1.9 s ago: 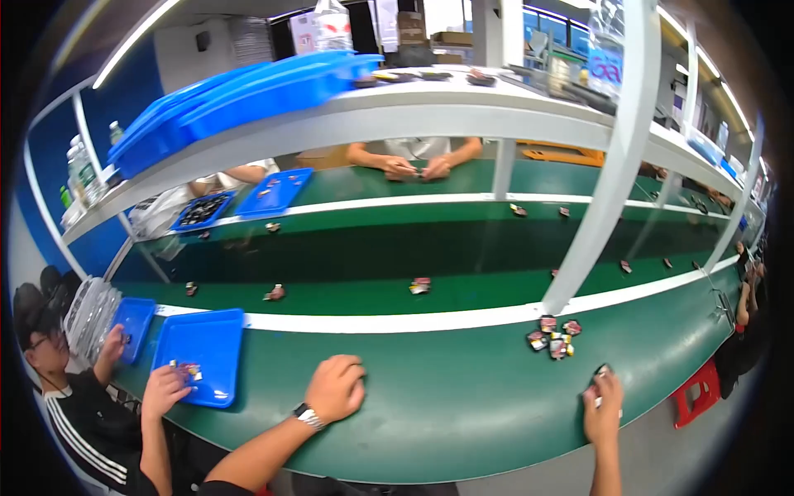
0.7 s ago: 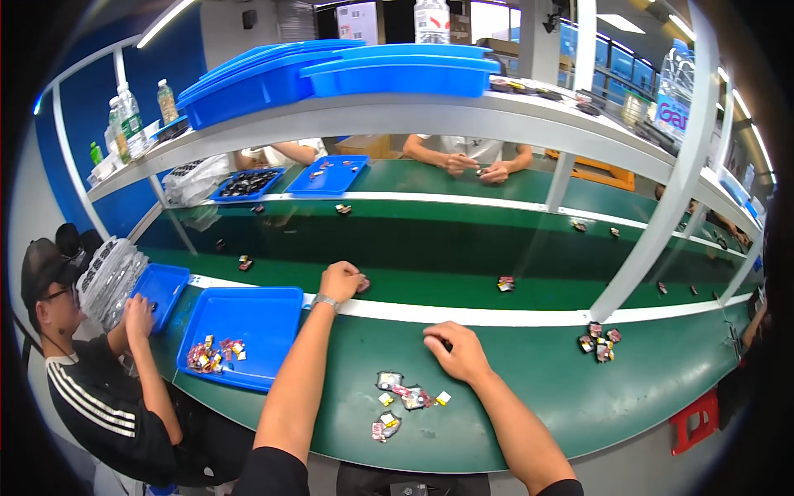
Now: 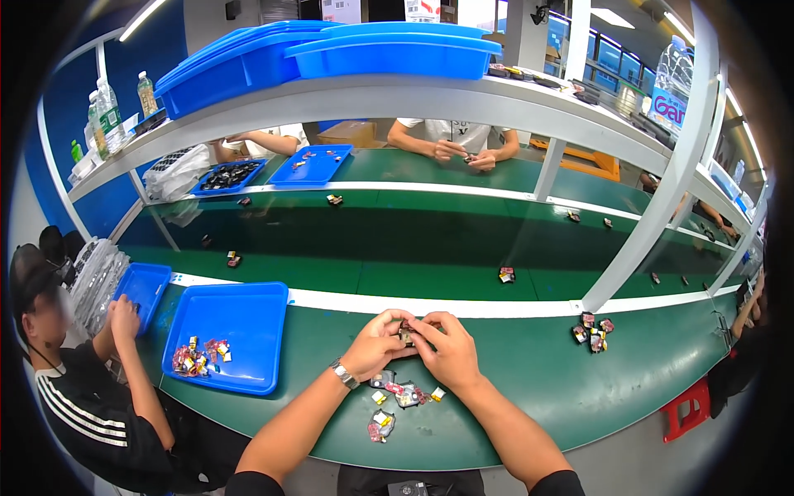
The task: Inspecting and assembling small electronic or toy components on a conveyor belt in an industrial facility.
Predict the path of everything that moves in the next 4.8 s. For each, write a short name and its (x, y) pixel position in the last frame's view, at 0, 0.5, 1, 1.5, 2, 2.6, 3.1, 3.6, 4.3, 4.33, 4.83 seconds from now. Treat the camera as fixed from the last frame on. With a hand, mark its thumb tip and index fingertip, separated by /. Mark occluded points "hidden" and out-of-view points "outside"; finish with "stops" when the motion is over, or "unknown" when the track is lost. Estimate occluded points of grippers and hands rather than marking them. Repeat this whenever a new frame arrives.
small black component with red circuit board and battery: (406, 332) (411, 333) (415, 335) (420, 336) (426, 336) (433, 335) (433, 337) (433, 339) (467, 283) (469, 284) (540, 291)
small black component with red circuit board and battery: (382, 379) (382, 379) (382, 379) (382, 379) (382, 379) (382, 379) (382, 379) (382, 379) (382, 379) (382, 379) (400, 356)
left hand: (406, 339)/(412, 317) (408, 339)/(419, 319) (410, 340)/(420, 325) (402, 332)/(415, 322) (401, 332)/(411, 322) (398, 335)/(406, 325) (404, 331)/(413, 319) (407, 331)/(415, 320) (374, 305)/(378, 299) (373, 306)/(377, 300) (392, 319)/(404, 321)
right hand: (416, 337)/(415, 323) (422, 342)/(421, 335) (419, 346)/(419, 341) (413, 343)/(413, 335) (413, 343)/(411, 334) (412, 346)/(411, 334) (418, 337)/(419, 329) (420, 338)/(419, 330) (455, 290)/(463, 277) (446, 295)/(454, 282) (411, 352)/(416, 348)

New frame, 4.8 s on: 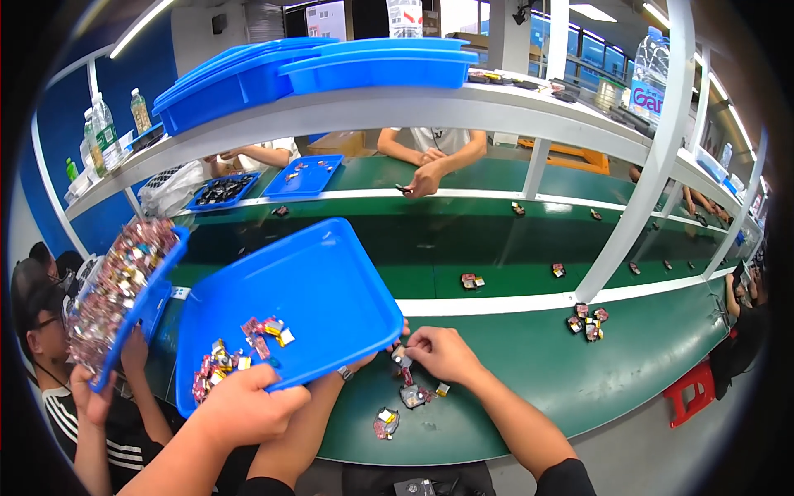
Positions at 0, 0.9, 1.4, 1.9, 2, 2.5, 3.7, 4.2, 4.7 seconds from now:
small black component with red circuit board and battery: (401, 355) (406, 342) (413, 346) (415, 345) (415, 343) (418, 342) (414, 334) stops
left hand: (390, 321)/(402, 323) (402, 337)/(406, 327) (408, 339)/(412, 331) (407, 344)/(413, 341) (408, 344)/(412, 341) (407, 338)/(410, 336) (403, 332)/(411, 323) stops
right hand: (411, 352)/(415, 348) (418, 354)/(410, 333) (420, 354)/(419, 345) (420, 347)/(424, 342) (419, 347)/(423, 342) (417, 350)/(417, 343) (416, 344)/(412, 333) stops

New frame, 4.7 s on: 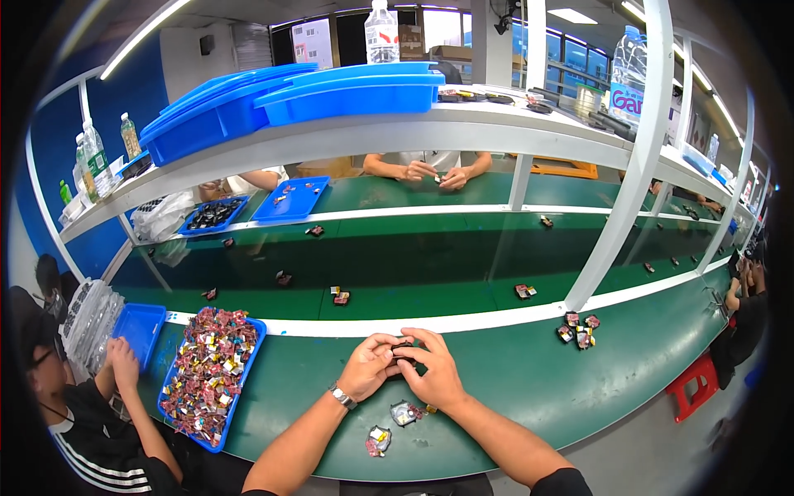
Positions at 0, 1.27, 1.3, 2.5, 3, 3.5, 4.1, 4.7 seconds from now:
small black component with red circuit board and battery: (403, 353) (397, 360) (397, 360) (404, 351) (403, 356) (438, 297) (490, 296) (490, 296)
small black component with red circuit board and battery: (340, 296) (340, 296) (340, 296) (340, 296) (340, 296) (340, 296) (374, 344) (392, 357)
left hand: (389, 351)/(393, 341) (396, 350)/(400, 339) (397, 350)/(401, 339) (396, 352)/(400, 339) (395, 346)/(398, 340) (377, 337)/(382, 332) (367, 330)/(382, 336) (394, 349)/(405, 339)
right hand: (402, 363)/(398, 351) (407, 356)/(409, 349) (408, 356)/(410, 348) (407, 353)/(412, 352) (405, 350)/(409, 342) (441, 289)/(448, 285) (392, 350)/(389, 321) (406, 356)/(407, 346)

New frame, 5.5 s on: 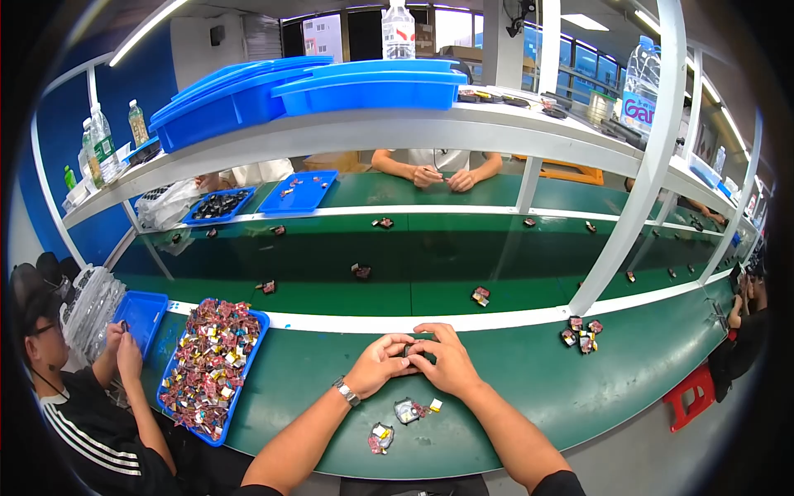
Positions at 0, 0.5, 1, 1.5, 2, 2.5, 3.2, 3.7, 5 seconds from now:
small black component with red circuit board and battery: (408, 352) (410, 356) (413, 354) (411, 352) (406, 347) (406, 350) (410, 356) (454, 290) (473, 288)
small black component with red circuit board and battery: (361, 272) (361, 272) (361, 272) (361, 272) (361, 272) (361, 272) (361, 272) (361, 272) (403, 352)
left hand: (407, 356)/(412, 340) (406, 357)/(412, 345) (401, 350)/(407, 342) (400, 349)/(405, 341) (401, 348)/(406, 336) (403, 348)/(408, 337) (404, 349)/(405, 342) (390, 339)/(394, 328) (396, 342)/(409, 334)
right hand: (414, 357)/(414, 353) (413, 363)/(414, 358) (410, 361)/(408, 353) (412, 360)/(409, 350) (413, 354)/(410, 348) (413, 353)/(411, 346) (413, 348)/(413, 339) (457, 283)/(460, 280) (423, 349)/(422, 333)

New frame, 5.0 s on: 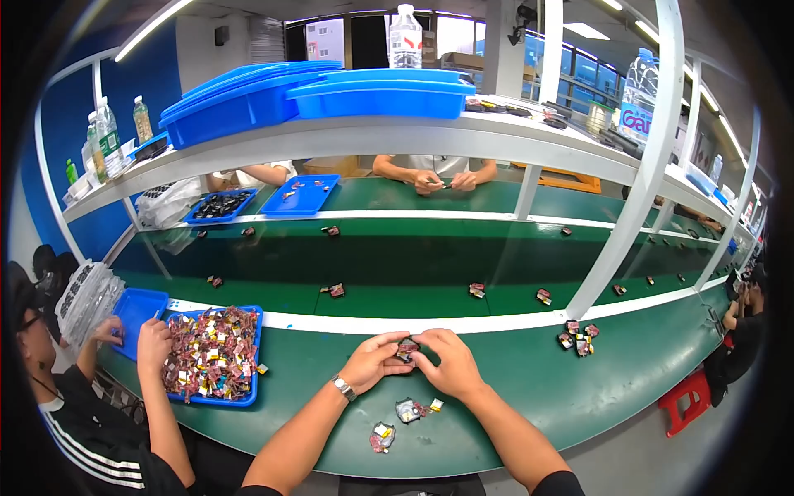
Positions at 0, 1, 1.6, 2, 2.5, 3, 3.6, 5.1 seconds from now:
small black component with red circuit board and battery: (476, 290) (476, 290) (469, 298) (412, 336) (408, 336) (405, 337) (400, 335) hidden
left hand: (396, 344)/(409, 336) (389, 345)/(394, 340) (391, 343)/(395, 337) (399, 346)/(407, 343) (398, 347)/(404, 346) (394, 345)/(400, 347) (400, 348)/(404, 347) (372, 331)/(374, 325)
right hand: (423, 351)/(422, 335) (484, 301)/(482, 283) (463, 308)/(475, 297) (409, 357)/(414, 329) (406, 363)/(405, 335) (406, 360)/(405, 334) (413, 349)/(412, 338) (465, 281)/(480, 274)

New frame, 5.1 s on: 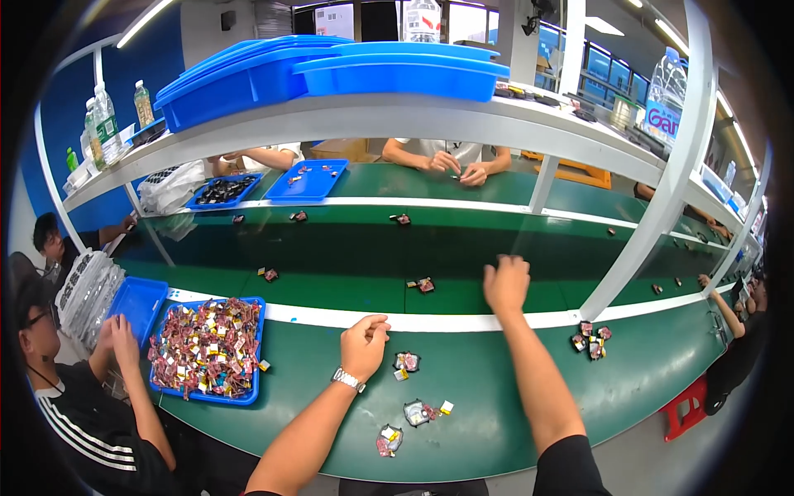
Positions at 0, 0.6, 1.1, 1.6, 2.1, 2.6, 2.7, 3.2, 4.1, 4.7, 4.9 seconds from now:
small black component with red circuit board and battery: (406, 363) (423, 365) (427, 361) (424, 363) (428, 366) (425, 364) (424, 362) (424, 370) (429, 361) stops
left hand: (383, 325)/(386, 318) (407, 337)/(423, 345) (415, 353)/(423, 338) (417, 365)/(425, 343) (418, 365)/(427, 349) (415, 358)/(426, 347) (415, 358)/(425, 347) (415, 361)/(419, 355) stops
right hand: (482, 274)/(498, 268) (432, 364)/(425, 332) (430, 363)/(429, 354) (431, 364)/(429, 358) (429, 373)/(427, 367) (429, 368)/(425, 359) stops

